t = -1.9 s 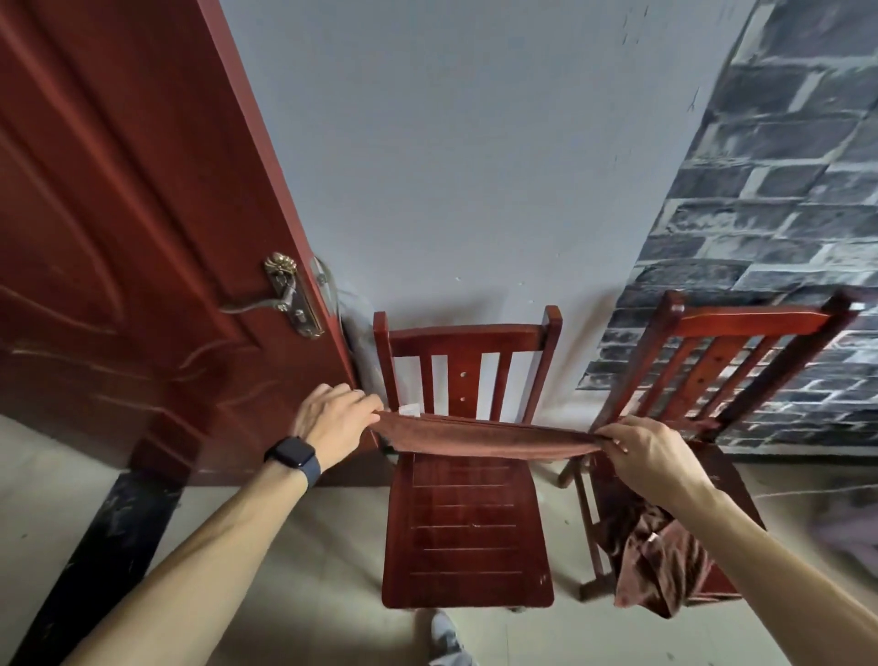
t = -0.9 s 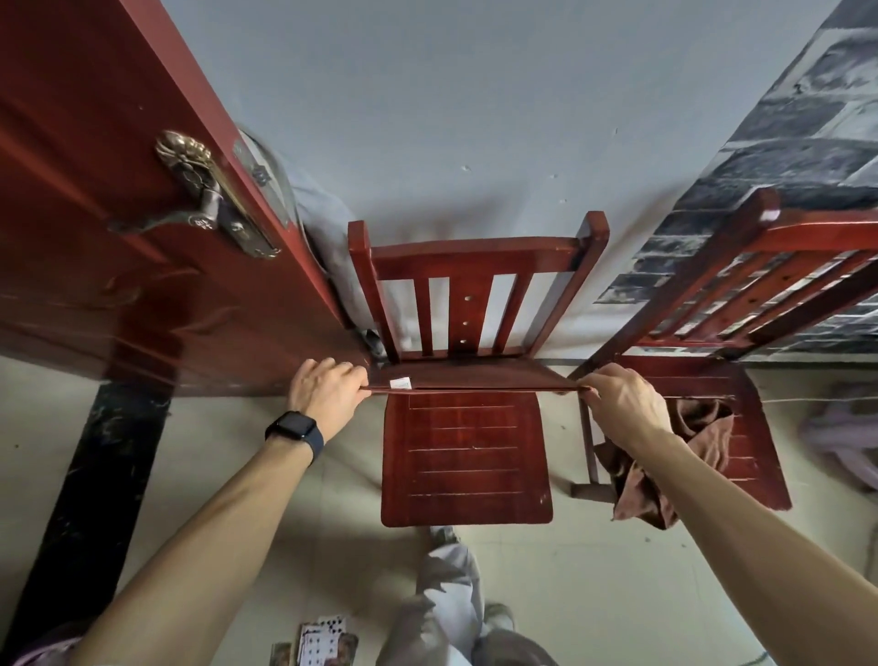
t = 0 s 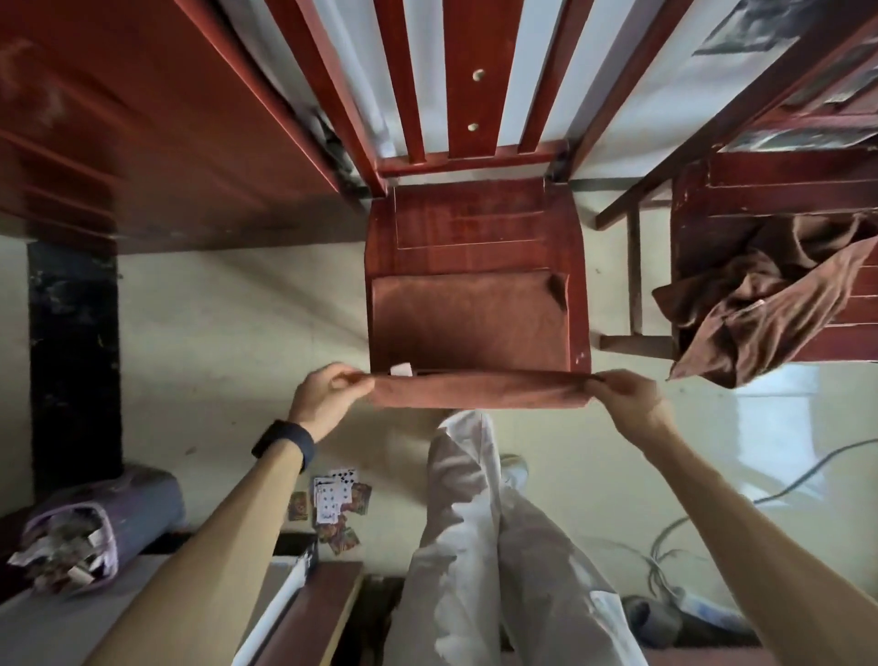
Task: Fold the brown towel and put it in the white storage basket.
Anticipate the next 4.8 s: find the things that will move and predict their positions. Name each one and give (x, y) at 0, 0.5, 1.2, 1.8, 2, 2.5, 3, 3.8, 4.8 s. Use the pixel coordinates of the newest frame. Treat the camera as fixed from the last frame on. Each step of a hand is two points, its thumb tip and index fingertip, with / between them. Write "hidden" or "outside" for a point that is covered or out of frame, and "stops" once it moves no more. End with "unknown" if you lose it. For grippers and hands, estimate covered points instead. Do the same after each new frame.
brown towel: (472, 341) (472, 326) (469, 319) (475, 320) (488, 311) (519, 281) (505, 285) (499, 372) (499, 325)
left hand: (375, 383)/(367, 382) (380, 288)/(376, 288) (380, 279)/(368, 275) (435, 314)/(424, 279) (455, 290)/(451, 252) (511, 284)/(524, 246) (478, 377)/(473, 383) (451, 431)/(446, 430) (454, 276)/(444, 286)
right hand: (588, 383)/(588, 382) (570, 277)/(569, 277) (564, 270)/(580, 275) (510, 316)/(531, 278) (521, 342)/(559, 306) (522, 383)/(545, 370) (563, 368)/(570, 370) (552, 463)/(551, 451) (552, 281)/(554, 292)

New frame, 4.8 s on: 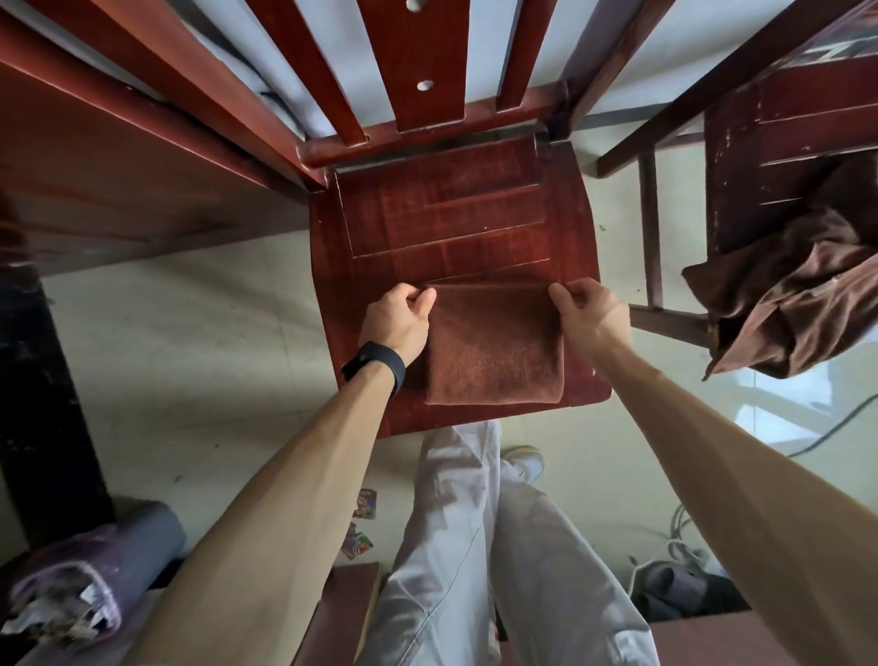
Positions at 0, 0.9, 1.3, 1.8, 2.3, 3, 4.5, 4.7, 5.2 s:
brown towel: (494, 343) (493, 340) (489, 344) (640, 398) hidden hidden hidden hidden hidden
left hand: (430, 287)/(419, 298) (457, 344)/(440, 292) (438, 330)/(422, 325) (553, 365)/(543, 328) unknown
right hand: (557, 282)/(559, 290) (530, 338)/(559, 295) (532, 332)/(550, 325) (733, 429)/(741, 384) unknown

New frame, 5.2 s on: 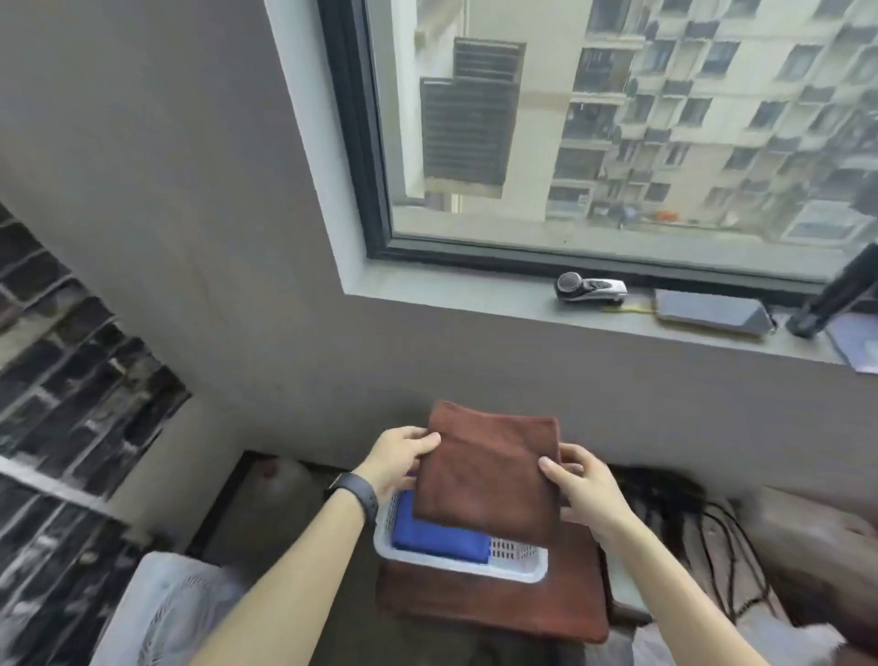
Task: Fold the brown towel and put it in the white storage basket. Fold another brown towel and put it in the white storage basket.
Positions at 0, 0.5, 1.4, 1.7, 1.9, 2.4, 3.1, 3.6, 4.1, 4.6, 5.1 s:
brown towel: (490, 474) (453, 514) (445, 506) (445, 506) (445, 506) (445, 506) hidden hidden hidden hidden hidden
left hand: (439, 439)/(442, 443) (417, 482)/(414, 482) (433, 514)/(439, 465) (432, 523)/(437, 468) (431, 523)/(437, 468) (430, 514)/(428, 468) outside unknown
right hand: (541, 464)/(540, 454) (494, 494)/(499, 482) (457, 506)/(468, 470) (457, 506)/(469, 478) (455, 506)/(469, 474) (465, 505)/(467, 475) outside unknown

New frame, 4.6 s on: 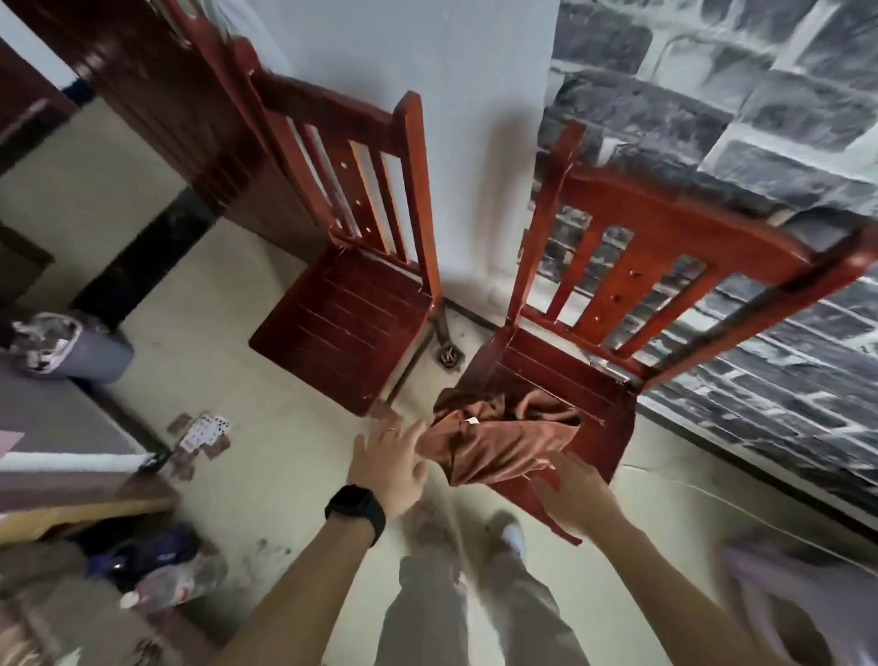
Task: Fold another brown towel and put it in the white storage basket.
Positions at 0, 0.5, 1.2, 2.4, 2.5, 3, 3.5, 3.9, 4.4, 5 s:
brown towel: (497, 435) (500, 431) (505, 415) (109, 243) (97, 264) (222, 328) (213, 323) (177, 249) (37, 134) outside
left hand: (423, 458)/(422, 417) (484, 387)/(494, 370) (494, 367)/(500, 350) (80, 141)/(177, 163) (110, 143)/(195, 170) (132, 171)/(211, 208) (196, 140)/(228, 156) (88, 30)/(147, 39) outside outside
right hand: (534, 481)/(537, 461) (528, 417)/(547, 442) (511, 429)/(523, 431) (238, 239)/(343, 227) (256, 311)/(309, 335) (324, 351)/(319, 373) (385, 427)/(389, 430) (281, 369)/(321, 365) outside outside

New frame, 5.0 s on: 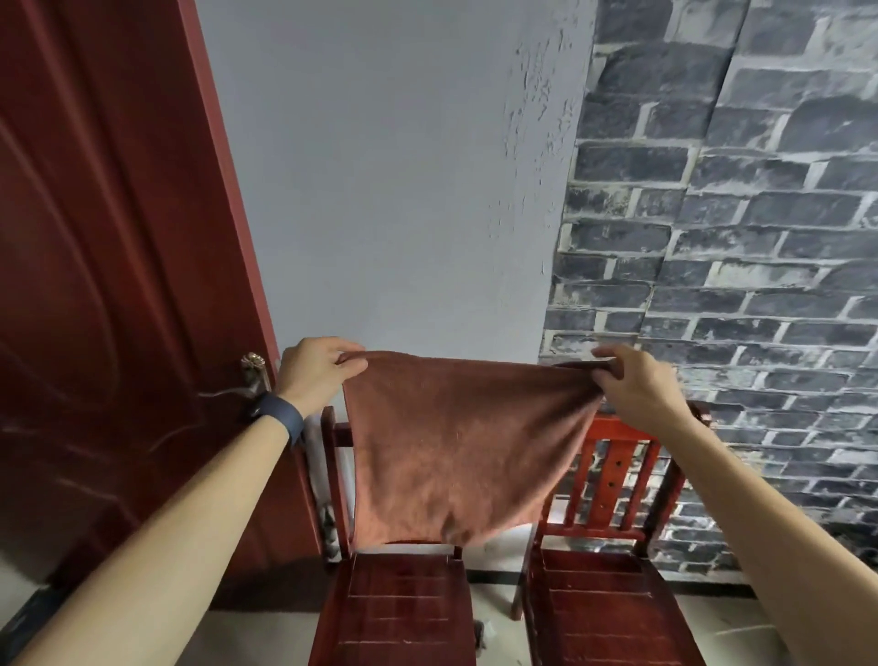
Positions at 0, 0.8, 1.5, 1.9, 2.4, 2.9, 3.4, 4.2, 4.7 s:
brown towel: (460, 442) (387, 653) (390, 621) (390, 618) (394, 633) (393, 627) (393, 640) (385, 610) (380, 522)
left hand: (371, 365)/(368, 352) (282, 615)/(286, 607) (321, 574)/(316, 581) (337, 550)/(334, 550) outside outside outside (307, 644)/(304, 647) (299, 463)/(300, 462)
right hand: (599, 375)/(593, 352) (510, 643)/(509, 654) (468, 571)/(467, 577) (461, 547)/(463, 543) outside outside outside (464, 658)/outside (486, 474)/(482, 471)

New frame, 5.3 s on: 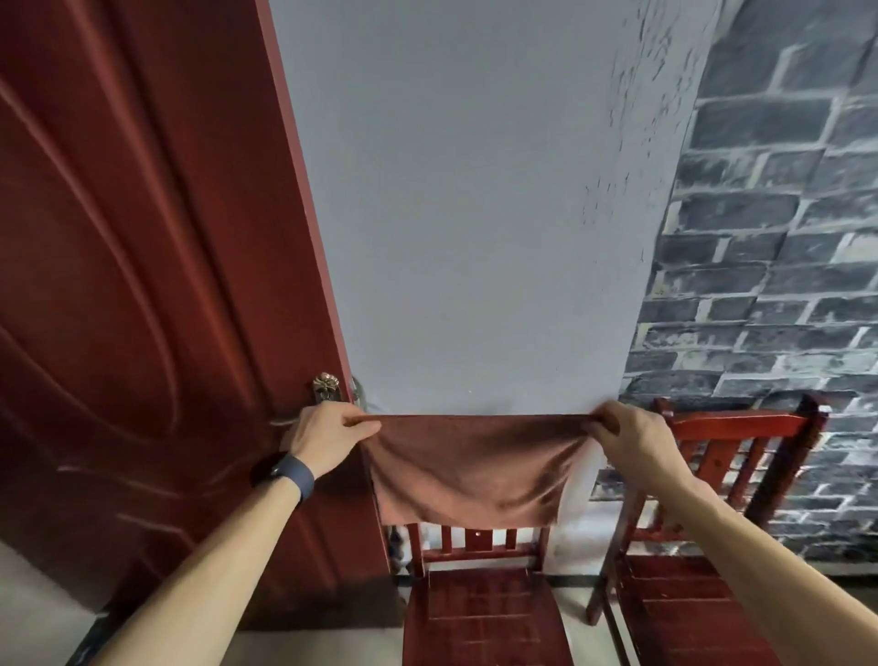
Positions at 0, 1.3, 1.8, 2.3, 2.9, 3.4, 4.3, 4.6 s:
brown towel: (473, 468) (482, 583) (483, 545) outside (488, 657) stops
left hand: (380, 424)/(371, 426) (387, 536)/(388, 533) (398, 538)/(399, 533) outside (423, 636)/(419, 636) (422, 615)/(420, 618) outside/(473, 631) (478, 665)/(467, 626)
right hand: (587, 426)/(589, 422) (587, 524)/(579, 522) (580, 538)/(577, 534) outside (562, 652)/(564, 652) (556, 623)/(558, 625) (511, 660)/(514, 629) (518, 659)/(526, 623)

